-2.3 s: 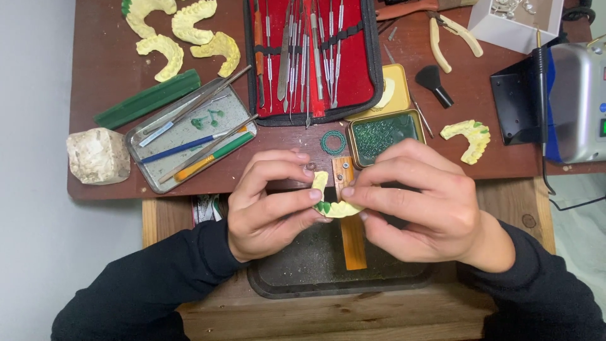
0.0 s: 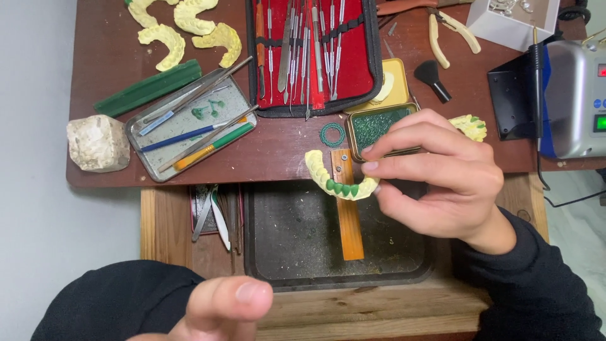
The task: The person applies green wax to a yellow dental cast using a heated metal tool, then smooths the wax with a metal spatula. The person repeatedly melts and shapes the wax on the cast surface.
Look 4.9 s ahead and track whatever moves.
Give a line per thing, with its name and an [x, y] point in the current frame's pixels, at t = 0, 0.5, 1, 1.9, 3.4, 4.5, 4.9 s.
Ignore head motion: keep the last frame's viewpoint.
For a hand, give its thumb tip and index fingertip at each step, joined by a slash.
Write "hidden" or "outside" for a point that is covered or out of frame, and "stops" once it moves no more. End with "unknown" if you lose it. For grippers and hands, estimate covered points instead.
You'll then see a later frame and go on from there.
yellow dental cast: [337, 187] [347, 189] [351, 199] [341, 217] [319, 189] [326, 198] [322, 208]
flat-handled metal scalpel: [284, 51] [284, 51] [284, 51] [284, 51] [284, 51] [324, 20] [449, 192]
small green wax teeth piece: [338, 188] [338, 189] [343, 202] [320, 195] hidden hidden [292, 151]
left hand: outside [349, 203]/[332, 180] [342, 216]/[338, 201] [321, 204]/[314, 193] [328, 218]/[323, 159] [335, 232]/[333, 181] [325, 231]/[332, 177]
right hand: [373, 173]/[369, 168] [374, 168]/[362, 165] [372, 174]/[352, 180] [369, 197]/[349, 197] [348, 191]/[348, 167] [325, 27]/[335, 24] [437, 202]/[471, 176]

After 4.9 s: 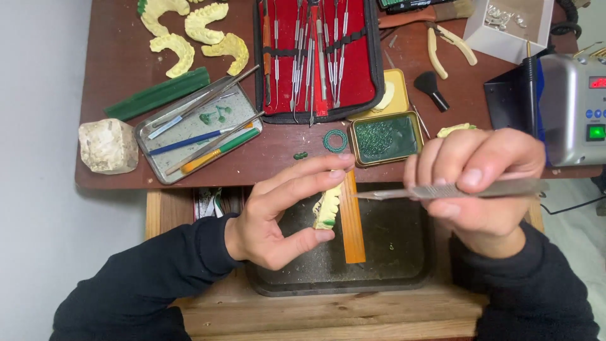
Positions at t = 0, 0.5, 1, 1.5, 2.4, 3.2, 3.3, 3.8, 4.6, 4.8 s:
flat-handled metal scalpel: [450, 190] [429, 203] [429, 235] [432, 246] [430, 247] [428, 258] [428, 258] [426, 258] [433, 252] [432, 253]
left hand: [330, 229]/[338, 177] [331, 231]/[333, 179] [333, 238]/[332, 194] [332, 241]/[332, 196] [332, 243]/[332, 197] [332, 248]/[332, 200] stops
right hand: [439, 200]/[470, 176] [386, 222]/[399, 201] [367, 245]/[380, 241] [364, 249]/[382, 240] [360, 249]/[379, 244] [357, 250]/[373, 251] [357, 251]/[373, 250] [359, 254]/[379, 253] stops

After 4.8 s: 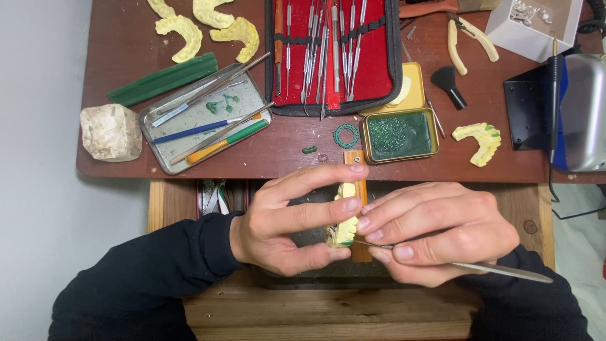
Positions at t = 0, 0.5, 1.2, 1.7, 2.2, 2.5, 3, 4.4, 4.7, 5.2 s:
yellow dental cast: [344, 219] [342, 217] [337, 214] [337, 215] [321, 218] [342, 217] [335, 193] [339, 195] [323, 178] [339, 175]
flat-handled metal scalpel: [454, 262] [454, 256] [465, 254] [460, 236] [430, 13] [313, 27] [308, 50] stops
black electric wax pen: [555, 97] [555, 97] [555, 97] [555, 97] [555, 97] [555, 97] [555, 97] [578, 86] outside [546, 190]
left hand: [345, 252]/[351, 205] [342, 246]/[350, 208] [328, 228]/[333, 232] [336, 237]/[326, 236] [339, 252]/[314, 199] [347, 247]/[348, 195] [341, 228]/[345, 147] [342, 235]/[345, 165] [317, 190]/[336, 139] [340, 216]/[341, 178]
right hand: [378, 260]/[397, 255] [381, 256]/[407, 253] [384, 248]/[413, 249] [382, 226]/[415, 218] [357, 18]/[375, 21] [332, 19]/[336, 18] [358, 33]/[347, 12] [565, 79]/[586, 65] [605, 138]/[605, 118] [551, 199]/[575, 218]

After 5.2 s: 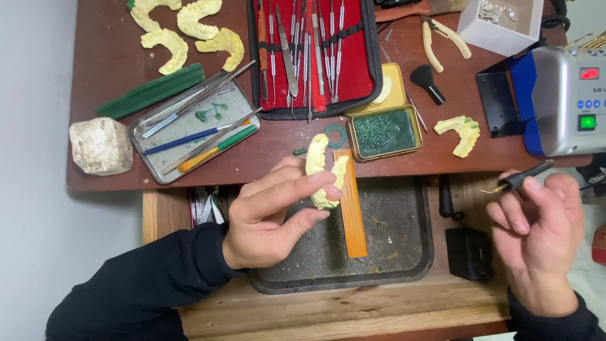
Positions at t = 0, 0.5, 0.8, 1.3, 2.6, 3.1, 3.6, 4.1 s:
yellow dental cast: [323, 174] [316, 180] [320, 170] [324, 171] [325, 169] [330, 175] [337, 178] [338, 178]
black electric wax pen: [521, 177] [500, 181] [480, 139] [454, 137] [449, 133] [460, 134] [429, 174] [423, 177]
left hand: [327, 213]/[325, 176] [324, 211]/[297, 156] [325, 207]/[305, 158] [330, 203]/[309, 148] [331, 199]/[306, 144] [334, 200]/[314, 147] [338, 200]/[327, 157] [340, 201]/[328, 156]
right hand: [526, 185]/[549, 201] [500, 184]/[502, 176] [449, 153]/[461, 132] [412, 141]/[426, 133] [409, 133]/[423, 134] [427, 133]/[440, 130] [403, 194]/[409, 175] [395, 195]/[401, 177]

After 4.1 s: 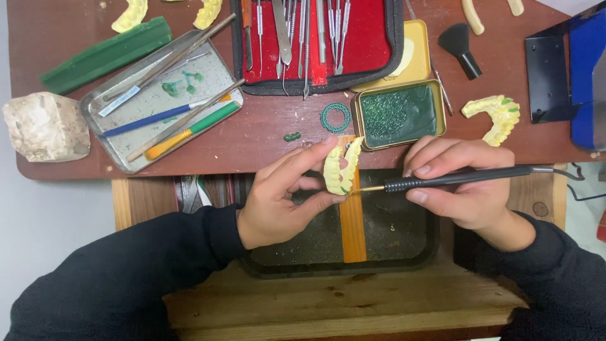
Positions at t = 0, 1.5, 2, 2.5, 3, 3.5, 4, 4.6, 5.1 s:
yellow dental cast: [340, 170] [339, 171] [339, 171] [340, 172] [339, 172] [339, 172] [339, 173] [324, 191] [298, 212]
black electric wax pen: [450, 179] [444, 180] [444, 180] [445, 179] [445, 179] [444, 179] [445, 179] [495, 160] [485, 160]
left hand: [341, 197]/[328, 143] [341, 198]/[327, 144] [341, 198]/[327, 144] [342, 199]/[328, 144] [342, 199]/[328, 145] [342, 199]/[327, 146] [341, 200]/[329, 148] [332, 212]/[296, 177] [330, 246]/[243, 199]
right hand: [409, 195]/[420, 174] [403, 196]/[415, 176] [402, 195]/[414, 175] [402, 195]/[415, 176] [403, 195]/[415, 175] [402, 196]/[414, 176] [403, 194]/[416, 174] [463, 173]/[471, 153] [459, 172]/[465, 152]

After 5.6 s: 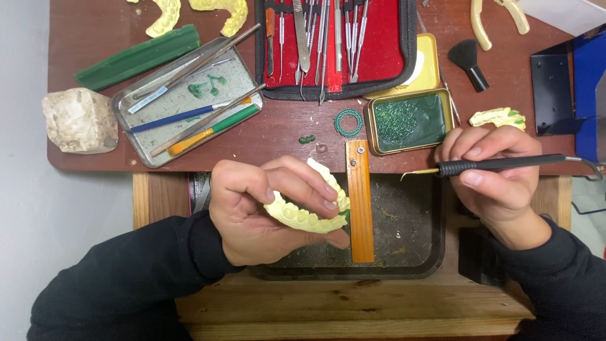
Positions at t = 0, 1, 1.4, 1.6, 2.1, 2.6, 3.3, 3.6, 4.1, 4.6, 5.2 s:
yellow dental cast: [314, 208] [329, 196] [340, 195] [335, 204] [318, 230] [303, 214] [306, 209] [308, 209] [311, 212] [315, 215] [331, 206]
black electric wax pen: [492, 164] [492, 164] [492, 164] [492, 164] [493, 164] [493, 164] [491, 164] [492, 163] [493, 164] [492, 164] [480, 153]
left hand: [345, 248]/[264, 197] [325, 222]/[287, 176] [313, 202]/[320, 170] [317, 202]/[317, 180] [332, 199]/[339, 177] [333, 209]/[344, 179] [337, 204]/[330, 210] [338, 204]/[329, 207] [340, 206]/[329, 204] [342, 210]/[344, 185] [352, 204]/[342, 188]
right hand: [465, 175]/[472, 157] [464, 175]/[472, 157] [464, 174]/[472, 157] [464, 174]/[472, 156] [465, 175]/[472, 157] [463, 175]/[474, 157] [464, 175]/[472, 156] [464, 175]/[471, 157] [464, 175]/[473, 156] [464, 175]/[473, 157] [436, 139]/[454, 137]

